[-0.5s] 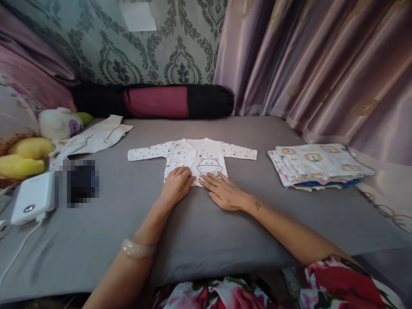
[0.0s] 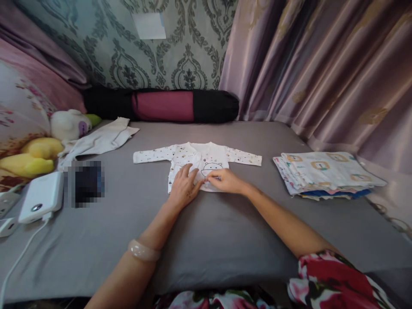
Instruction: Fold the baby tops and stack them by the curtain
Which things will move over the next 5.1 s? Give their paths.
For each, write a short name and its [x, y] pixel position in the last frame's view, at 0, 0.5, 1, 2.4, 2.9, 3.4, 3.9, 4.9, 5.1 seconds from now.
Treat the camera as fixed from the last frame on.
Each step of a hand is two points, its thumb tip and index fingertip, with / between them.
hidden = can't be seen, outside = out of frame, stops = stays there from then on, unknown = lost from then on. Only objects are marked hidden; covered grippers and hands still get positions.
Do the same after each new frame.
left hand: [203, 181]/[199, 172] [202, 184]/[200, 171] [205, 184]/[206, 173] [203, 181]/[193, 168] [156, 167]/[162, 168] [173, 178]/[170, 178] [171, 176]/[166, 174] [225, 155]/[226, 152] [230, 159]/[226, 149]

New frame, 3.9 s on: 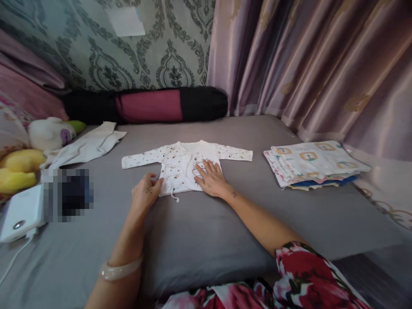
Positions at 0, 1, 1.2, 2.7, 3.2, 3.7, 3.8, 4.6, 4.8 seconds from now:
left hand: [161, 179]/[157, 177] [215, 153]/[217, 149] [221, 156]/[217, 147] [204, 151]/[202, 140] [187, 155]/[183, 143] [187, 156]/[189, 149] stops
right hand: [195, 178]/[196, 166] [247, 155]/[249, 154] [250, 148]/[250, 148] [215, 136]/[215, 137] [192, 141]/[192, 146] [195, 146]/[194, 146] [200, 146]/[200, 145] [219, 156]/[219, 155] [217, 161]/[219, 160]

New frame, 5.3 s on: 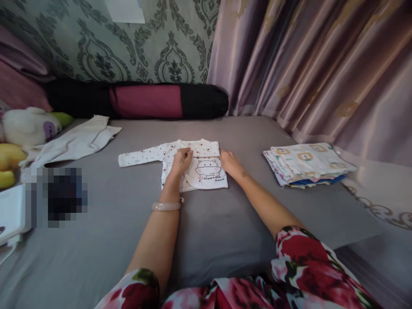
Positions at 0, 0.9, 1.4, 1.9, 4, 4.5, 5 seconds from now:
right hand: [219, 158]/[219, 158] [201, 152]/[202, 144] [208, 150]/[214, 142] [198, 153]/[199, 145] [145, 162]/[145, 163] [145, 151]/[142, 154] [163, 151]/[164, 151]

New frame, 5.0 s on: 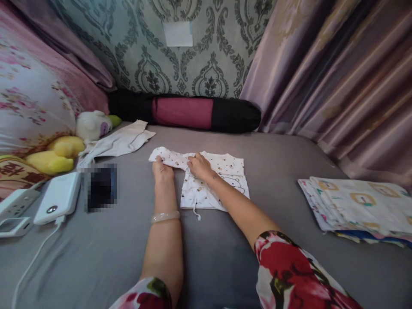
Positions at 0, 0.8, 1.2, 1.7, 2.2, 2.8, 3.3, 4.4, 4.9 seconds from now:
left hand: [156, 152]/[161, 148] [174, 142]/[176, 140] [212, 155]/[215, 152] [199, 161]/[202, 156] [198, 166]/[200, 160] [213, 168]/[215, 157] [210, 166]/[204, 158] [206, 163]/[200, 156] [206, 163]/[200, 154]
right hand: [188, 162]/[188, 161] [203, 148]/[200, 152] [226, 154]/[215, 160] [221, 162]/[218, 162] [227, 165]/[226, 164] [212, 159]/[209, 153] [214, 164]/[214, 159] [222, 168]/[222, 158] [222, 167]/[226, 157]

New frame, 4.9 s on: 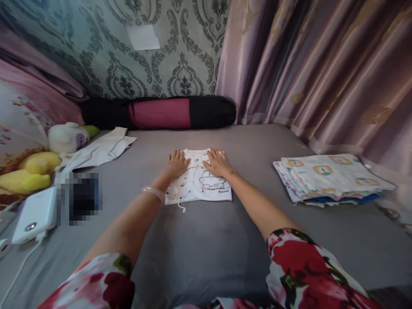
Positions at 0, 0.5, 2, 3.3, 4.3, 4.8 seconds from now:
left hand: [189, 159]/[183, 152] [188, 159]/[182, 151] [169, 171]/[170, 170] [187, 184]/[186, 172] [165, 204]/[170, 205] [168, 193]/[174, 192]
right hand: [204, 161]/[208, 151] [204, 161]/[208, 150] [226, 165]/[224, 169] unknown

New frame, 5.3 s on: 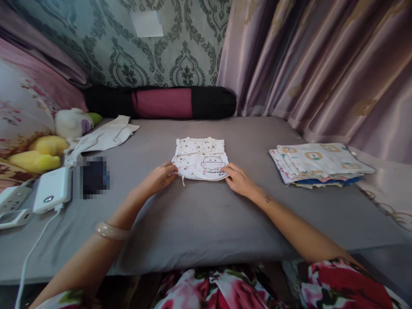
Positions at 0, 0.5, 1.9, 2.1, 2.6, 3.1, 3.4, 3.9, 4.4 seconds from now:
white speckled baby top: [200, 159] [200, 152] [201, 148] stops
left hand: [175, 174]/[178, 174] [176, 155]/[176, 156] [179, 141]/[177, 142] [178, 142]/[176, 143] [193, 145]/[192, 140] [196, 147]/[196, 142] [196, 145]/[195, 141] [194, 144]/[191, 139] [187, 147]/[182, 141]
right hand: [228, 176]/[219, 173] [225, 154]/[223, 153] [223, 140]/[226, 140] [223, 140]/[225, 141] [208, 142]/[205, 140] [198, 148]/[196, 142] [199, 147]/[196, 141] [205, 145]/[204, 139] [213, 147]/[215, 140]

